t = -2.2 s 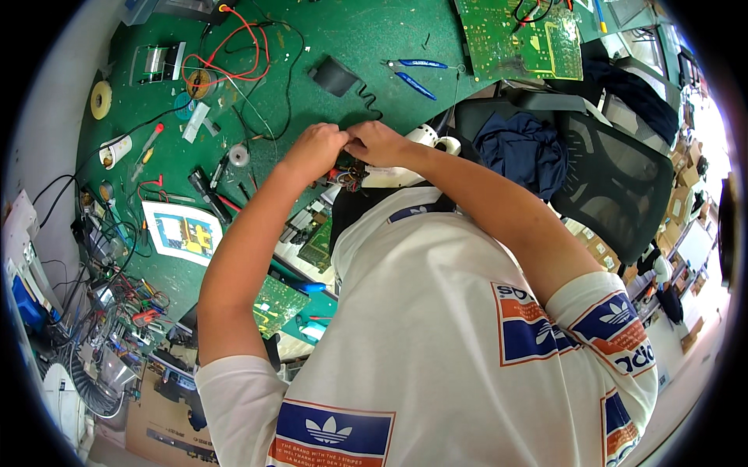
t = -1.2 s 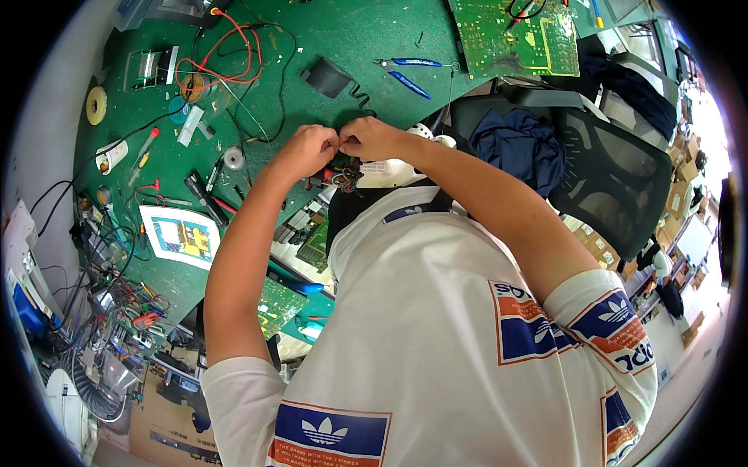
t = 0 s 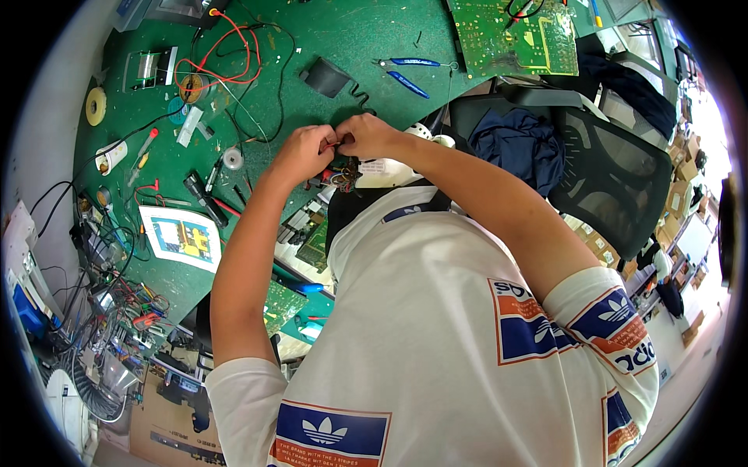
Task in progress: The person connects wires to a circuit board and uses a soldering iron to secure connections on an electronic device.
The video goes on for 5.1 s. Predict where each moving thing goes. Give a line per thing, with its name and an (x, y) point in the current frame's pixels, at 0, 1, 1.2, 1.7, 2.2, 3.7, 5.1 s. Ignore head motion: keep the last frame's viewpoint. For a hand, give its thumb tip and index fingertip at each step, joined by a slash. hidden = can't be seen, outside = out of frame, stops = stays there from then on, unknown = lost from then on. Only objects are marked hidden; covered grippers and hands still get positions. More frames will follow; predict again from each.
black soldering iron: hidden outside outside outside outside (407, 99) (421, 91)
left hand: (329, 150)/(330, 141) (323, 158)/(310, 140) (316, 168)/(303, 155) (320, 197)/(311, 188) (313, 190)/(306, 182) (325, 153)/(323, 148) (327, 162)/(329, 153)
right hand: (343, 152)/(340, 144) outside outside outside outside (442, 82)/(423, 90) (458, 80)/(437, 86)

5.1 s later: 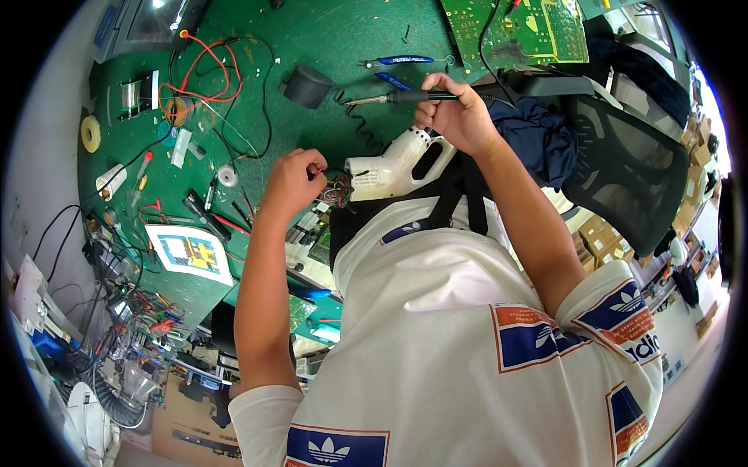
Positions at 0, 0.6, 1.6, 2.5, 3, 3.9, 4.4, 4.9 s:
black soldering iron: (409, 97) (440, 72) outside hidden hidden hidden hidden hidden
left hand: (320, 174)/(321, 165) (323, 163)/(318, 162) (327, 162)/(321, 163) (318, 162)/(316, 155) stops
right hand: (452, 79)/(430, 87) (487, 66)/(462, 67) outside (340, 169)/(338, 161) stops

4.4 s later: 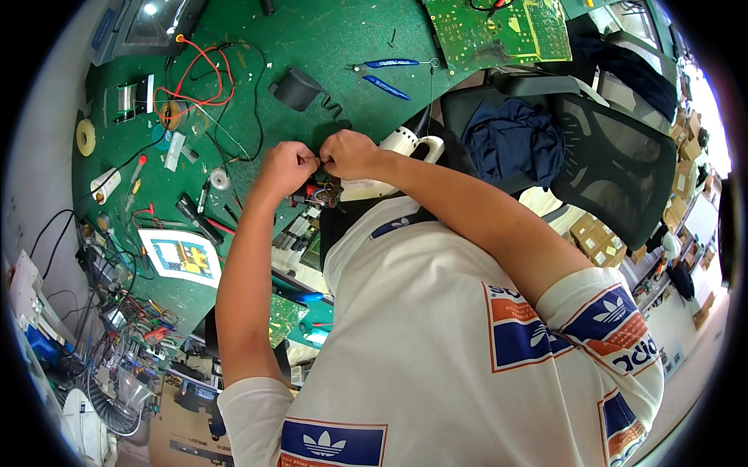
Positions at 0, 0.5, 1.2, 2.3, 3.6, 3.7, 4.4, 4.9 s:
right hand: (330, 167)/(327, 165) (330, 168)/(326, 164) (332, 166)/(328, 164) (328, 169)/(320, 156) (333, 167)/(328, 159) (336, 165)/(332, 160) (332, 164)/(334, 161) (323, 150)/(334, 155)

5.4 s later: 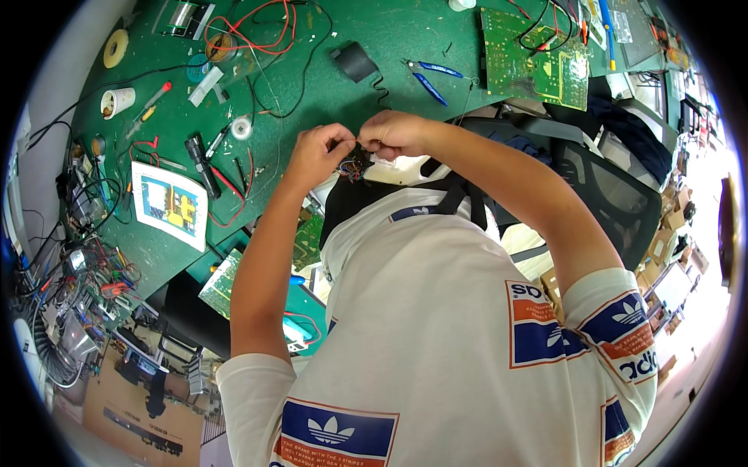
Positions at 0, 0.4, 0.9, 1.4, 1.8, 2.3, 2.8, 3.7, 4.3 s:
right hand: (359, 141)/(368, 147) (367, 140)/(371, 134) (358, 136)/(366, 148) (365, 141)/(367, 136) (359, 137)/(366, 152) (367, 146)/(375, 143) (360, 121)/(372, 140) (374, 117)/(377, 112) (360, 134)/(362, 129)

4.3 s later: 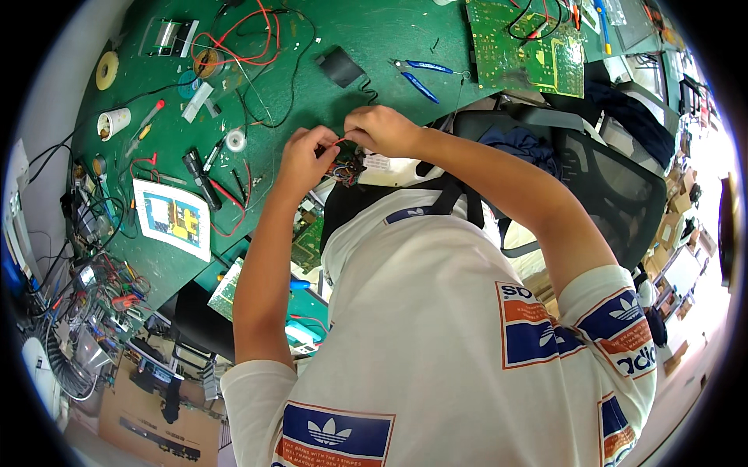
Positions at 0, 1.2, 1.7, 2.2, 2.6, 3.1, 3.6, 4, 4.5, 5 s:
left hand: (336, 149)/(334, 140) (324, 140)/(327, 131) stops
right hand: (352, 139)/(353, 134) (345, 154)/(346, 138) (348, 150)/(348, 141) (344, 153)/(346, 142) (340, 153)/(342, 139) (351, 145)/(347, 134) (349, 147)/(343, 135) (350, 148)/(345, 137) stops

